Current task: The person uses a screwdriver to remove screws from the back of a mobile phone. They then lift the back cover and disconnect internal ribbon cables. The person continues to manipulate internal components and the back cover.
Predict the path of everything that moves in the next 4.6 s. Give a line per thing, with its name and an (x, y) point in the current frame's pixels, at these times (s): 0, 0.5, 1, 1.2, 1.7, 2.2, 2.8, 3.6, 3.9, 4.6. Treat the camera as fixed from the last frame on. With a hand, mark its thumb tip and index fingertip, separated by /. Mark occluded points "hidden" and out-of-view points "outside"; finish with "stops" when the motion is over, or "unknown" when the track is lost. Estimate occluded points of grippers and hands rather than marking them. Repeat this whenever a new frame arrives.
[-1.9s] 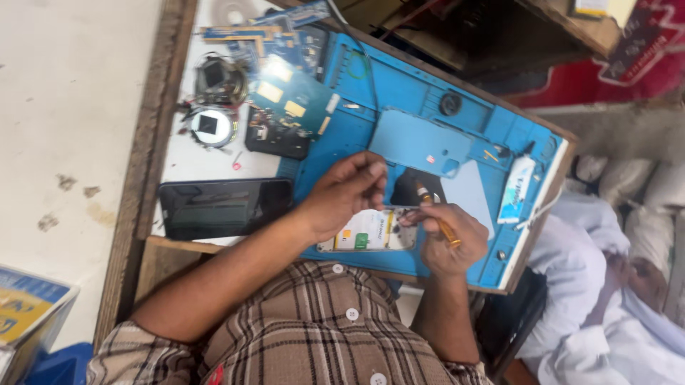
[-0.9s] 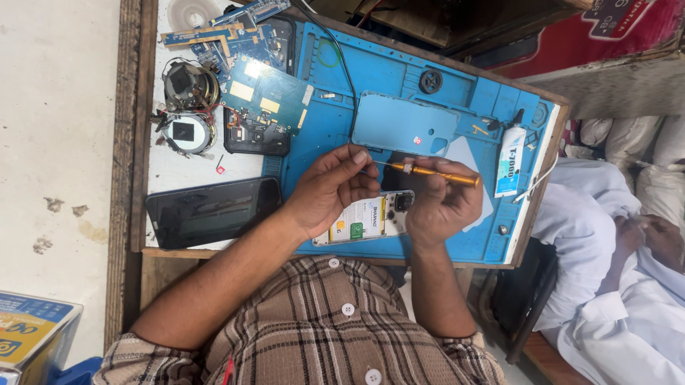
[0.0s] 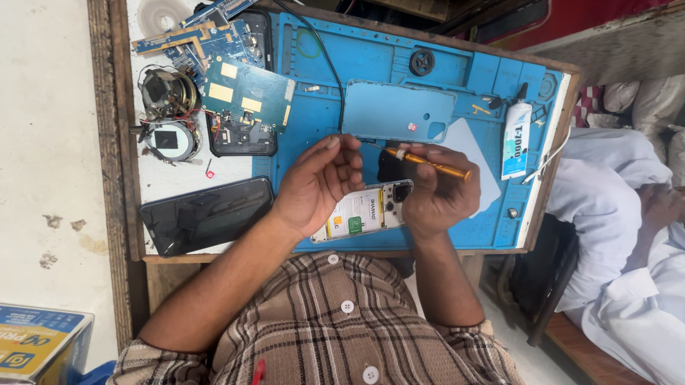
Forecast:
orange precision screwdriver: (426, 163) (424, 168) (419, 168) (413, 170) (380, 175) (398, 160) (407, 160) (408, 169) (409, 170) (453, 182)
left hand: (334, 143)/(353, 148) (360, 156)/(359, 155) (330, 134)/(340, 111) (295, 122)/(349, 112) (281, 135)/(351, 110) (251, 138)/(265, 102) (342, 180)/(335, 150) (351, 172)/(350, 166) (351, 173)/(350, 166) (399, 182)/(396, 174)
right hand: (423, 169)/(433, 157) (424, 173)/(431, 162) (418, 172)/(424, 161) (409, 174)/(415, 161) (372, 178)/(384, 166) (390, 160)/(402, 151) (411, 160)/(418, 151) (409, 168)/(419, 161) (408, 169)/(418, 162) (439, 185)/(488, 170)

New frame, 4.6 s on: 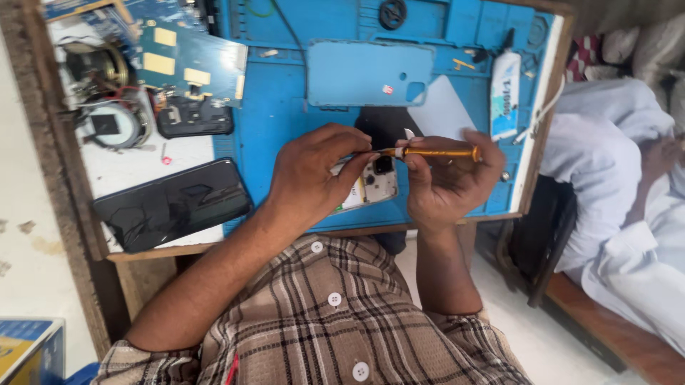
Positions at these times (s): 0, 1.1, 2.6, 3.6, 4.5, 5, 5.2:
orange precision screwdriver: (430, 152) (445, 174) (436, 166) (431, 169) (363, 165) (279, 142) (197, 101)
round brass-rimmed speaker: (94, 68) (94, 68) (94, 68) (94, 68) (94, 68) (115, 92) (114, 99)
round silver speaker with black square: (109, 124) (109, 124) (109, 124) (109, 124) (121, 146) (114, 149) (109, 155)
left hand: (371, 158)/(367, 148) (390, 195)/(396, 154) (390, 201)/(399, 141) (376, 209)/(386, 156) (123, 157)/(8, 133) (103, 164)/(1, 127) (92, 173)/outside
right hand: (414, 157)/(468, 135) (425, 172)/(475, 183) (405, 166)/(453, 155) (416, 164)/(456, 169) (347, 174)/(404, 140) (276, 159)/(277, 106) (209, 116)/(159, 59)

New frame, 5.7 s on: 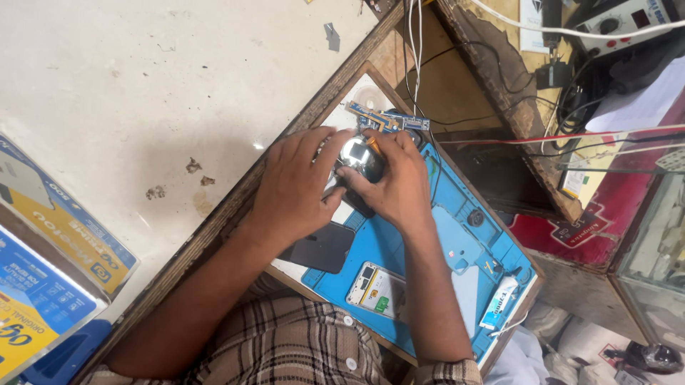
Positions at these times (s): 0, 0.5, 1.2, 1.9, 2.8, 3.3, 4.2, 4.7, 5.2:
orange precision screwdriver: (374, 147) (373, 159) (375, 173) (377, 166) (372, 160) (367, 157) (367, 156) (364, 153) (399, 159)
round brass-rimmed speaker: (359, 154) (356, 160) (360, 152) (361, 152) (352, 136) stops
left hand: (341, 192)/(349, 133) (336, 171)/(338, 153) (341, 177)/(336, 150) (333, 160)/(337, 153) (333, 148)/(338, 145) (345, 158)/(341, 147) (339, 149)/(341, 143) (336, 152)/(341, 144) (335, 153)/(340, 144)
right hand: (344, 175)/(366, 131) (349, 177)/(363, 137) (357, 169)/(375, 136) (358, 167)/(376, 134) (352, 159)/(361, 142) (344, 155)/(357, 143) (346, 155)/(355, 140) (356, 152)/(354, 140) (397, 157)/(395, 147)

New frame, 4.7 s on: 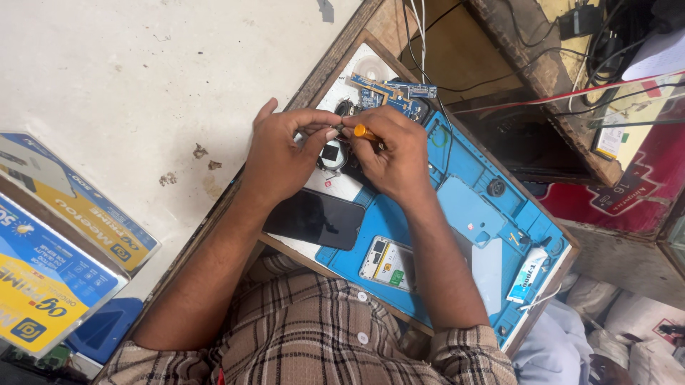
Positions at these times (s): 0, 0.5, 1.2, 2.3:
orange precision screwdriver: (361, 132) (398, 135) (485, 301) (461, 305)
left hand: (332, 133)/(337, 124) (330, 135)/(335, 124) (377, 186)/(376, 172) (439, 299)/(466, 260)
right hand: (352, 132)/(348, 119) (395, 133)/(392, 122) (483, 297)/(484, 288) (456, 298)/(464, 291)

